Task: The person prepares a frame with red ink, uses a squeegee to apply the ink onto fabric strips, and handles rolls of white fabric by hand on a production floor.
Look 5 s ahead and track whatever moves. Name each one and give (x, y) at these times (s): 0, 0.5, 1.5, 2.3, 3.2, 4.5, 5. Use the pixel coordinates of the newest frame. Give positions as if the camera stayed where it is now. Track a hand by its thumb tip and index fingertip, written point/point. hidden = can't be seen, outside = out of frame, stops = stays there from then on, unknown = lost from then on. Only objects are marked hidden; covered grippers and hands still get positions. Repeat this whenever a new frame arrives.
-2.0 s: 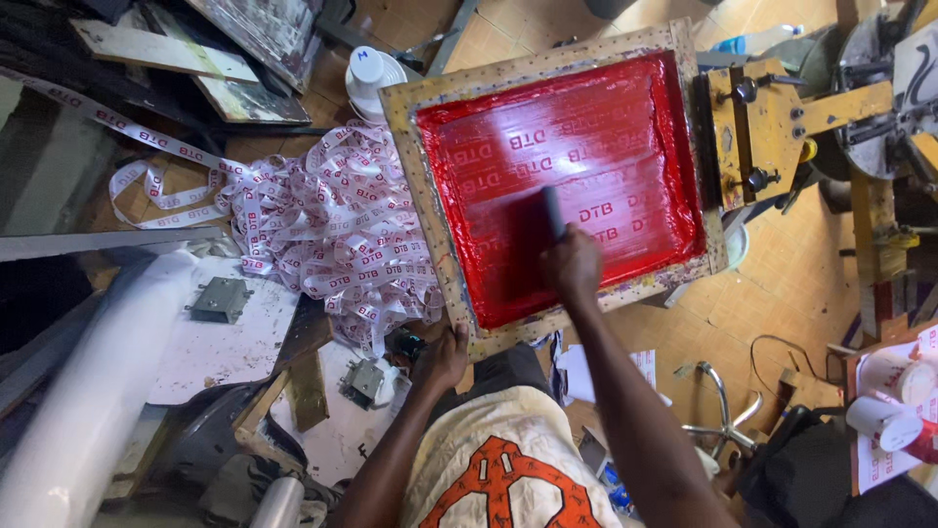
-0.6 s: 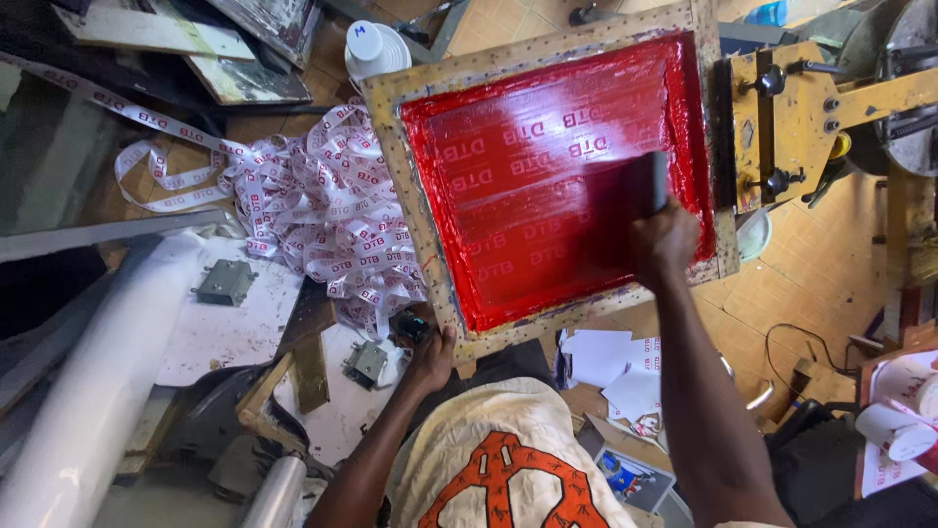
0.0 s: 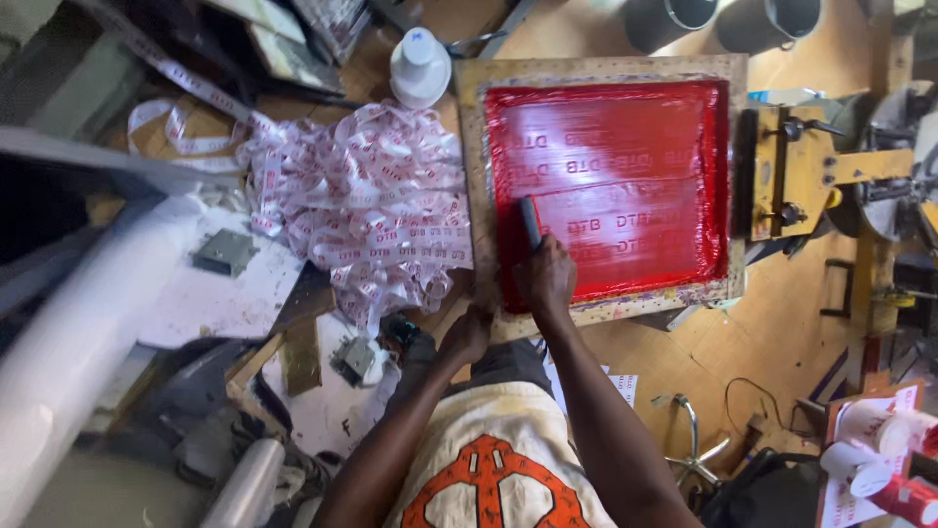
dark-handled squeegee: (532, 238) (611, 183) (543, 162) (637, 147) (530, 164) (778, 169) (778, 169)
left hand: (486, 310)/(480, 319) (490, 312)/(481, 321) (497, 329)/(487, 326) (499, 323)/(491, 318) (507, 322)/(496, 325) (472, 298)/(468, 324) (475, 292)/(473, 314)
right hand: (527, 265)/(543, 252) (601, 199)/(615, 187) (545, 172)/(552, 165) (631, 147)/(640, 141) (533, 177)/(544, 168) (678, 231)/(675, 225) (582, 341)/(582, 336)

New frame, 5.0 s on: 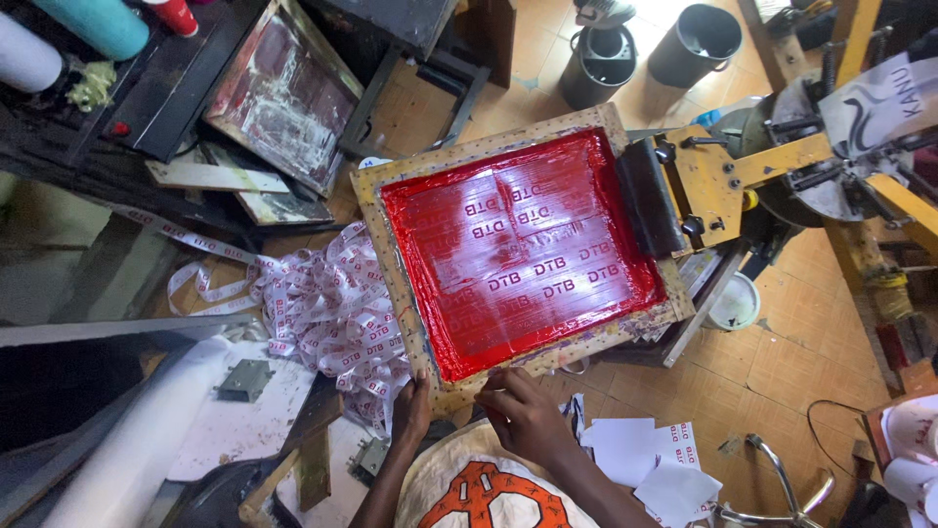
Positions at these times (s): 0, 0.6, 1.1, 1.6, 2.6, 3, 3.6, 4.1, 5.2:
wooden screen frame with red ink: (520, 252) (520, 256) (562, 228) (634, 199) (752, 90) stops
white ribbon with red DTB logos: hidden hidden hidden (504, 315) (542, 305) (550, 299) (514, 319) (464, 333) (486, 316)
left hand: (421, 371)/(431, 392) (422, 370)/(430, 389) (435, 397)/(449, 414) (460, 356)/(468, 358) (442, 354)/(444, 354) (454, 344)/(453, 348) (321, 397)/(319, 395) (249, 414)/(254, 412) (347, 359)/(322, 362)
right hand: (479, 401)/(477, 396) (461, 411)/(459, 407) (481, 524)/(474, 498) (645, 451)/(664, 441) (653, 259)/(641, 260) (652, 267)/(654, 258) (675, 264)/(676, 265) (636, 270)/(636, 266) (618, 273)/(640, 271)

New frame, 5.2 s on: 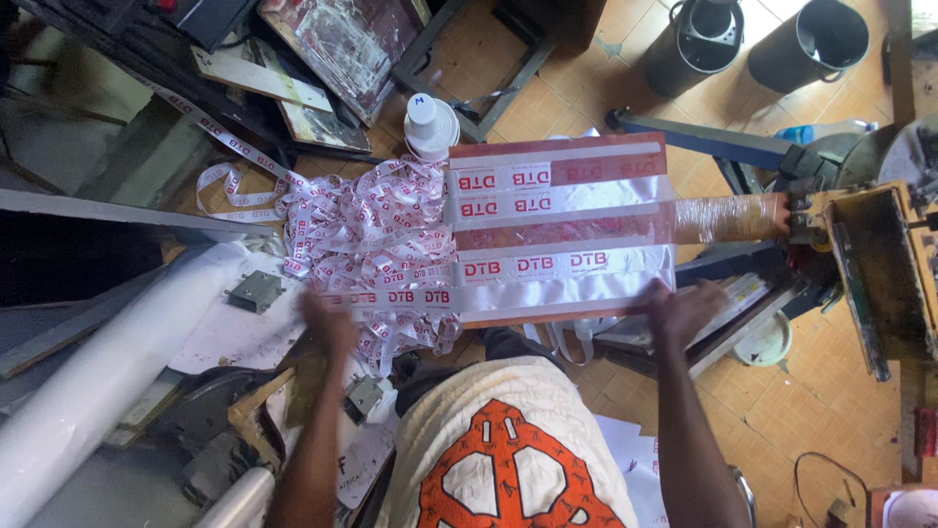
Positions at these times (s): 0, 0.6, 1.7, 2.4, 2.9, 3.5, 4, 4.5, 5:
white ribbon with red DTB logos: (495, 296) (522, 301) stops
white ribbon with red DTB logos: (564, 264) (559, 269) (595, 275) (500, 276) (499, 279) (523, 271) stops
left hand: (344, 302)/(319, 298) (439, 275)/(450, 295) (456, 288)/(457, 292) (294, 303)/(296, 305) (296, 299)/(296, 302) (473, 301)/(460, 270) (448, 223)/(449, 233) stops
right hand: (647, 287)/(673, 291) (681, 271)/(673, 278) (743, 295)/(746, 270) (666, 263)/(674, 267) (665, 266)/(673, 271) (602, 272)/(614, 266) (651, 271)/(647, 264) (605, 256)/(601, 254) (606, 251)/(600, 254)

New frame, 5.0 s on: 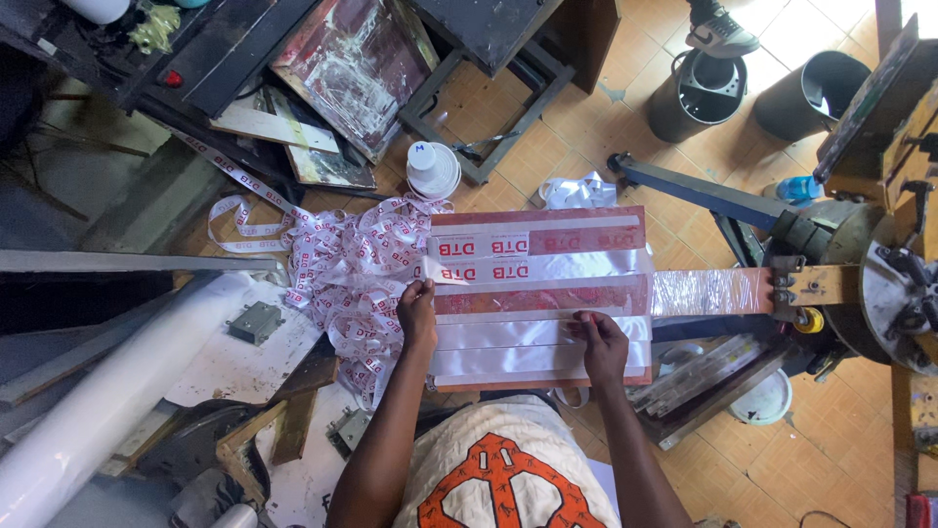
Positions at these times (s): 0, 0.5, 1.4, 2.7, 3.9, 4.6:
white ribbon with red DTB logos: (536, 268) (535, 271) (504, 276) (530, 278) (512, 282) (521, 278)
left hand: (432, 280)/(434, 285) (424, 294)/(421, 293) (303, 299)/(306, 300) (339, 301)/(337, 304) (441, 304)/(431, 289) (435, 291)/(426, 280)
right hand: (585, 315)/(581, 316) (626, 301)/(576, 298) (679, 265)/(686, 266) (696, 266)/(719, 265) (567, 297)/(589, 273) (635, 294)/(651, 276)

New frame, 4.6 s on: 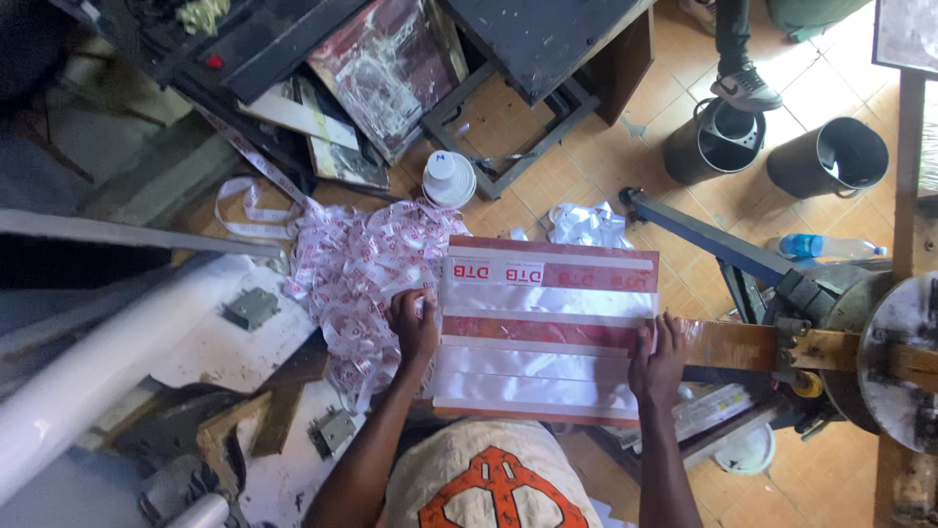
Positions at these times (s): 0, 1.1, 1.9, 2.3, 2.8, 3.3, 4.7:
white ribbon with red DTB logos: (495, 273) (488, 271) (468, 265) (396, 254) (358, 291) hidden hidden
left hand: (438, 301)/(430, 288) (448, 281)/(445, 280) (435, 262)/(442, 268) (373, 268)/(380, 267) (375, 295)/(390, 292) (323, 387)/(325, 377) outside
right hand: (638, 331)/(655, 316) (508, 335)/(509, 331) (505, 322)/(498, 329) (476, 328)/(474, 338) (434, 342)/(436, 347) (326, 400)/(325, 399) outside

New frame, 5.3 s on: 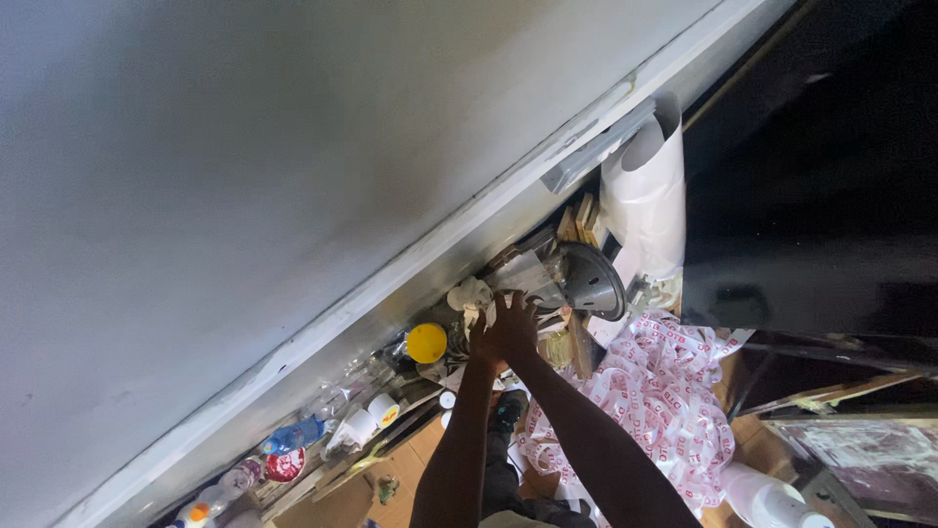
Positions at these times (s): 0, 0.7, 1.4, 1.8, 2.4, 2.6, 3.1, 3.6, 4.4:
white cylindrical roll: (503, 309) (514, 320) (512, 311) (509, 320) (593, 332) (630, 351) (659, 380) (624, 371) (467, 367)
left hand: (512, 327)/(516, 326) (500, 302)/(516, 305) (495, 302)/(511, 301) (512, 317)/(517, 338) (596, 356)/(600, 333) (634, 380)/(647, 358) (657, 388)/(691, 370) (604, 381)/(669, 375) (446, 378)/(493, 365)
right hand: (486, 328)/(499, 293) (500, 330)/(511, 300) (504, 331)/(510, 309) (508, 339)/(525, 312) (623, 418)/(667, 383) (709, 458)/(710, 418) (694, 483)/(688, 475) (767, 512)/(745, 525) (535, 311)/(539, 309)

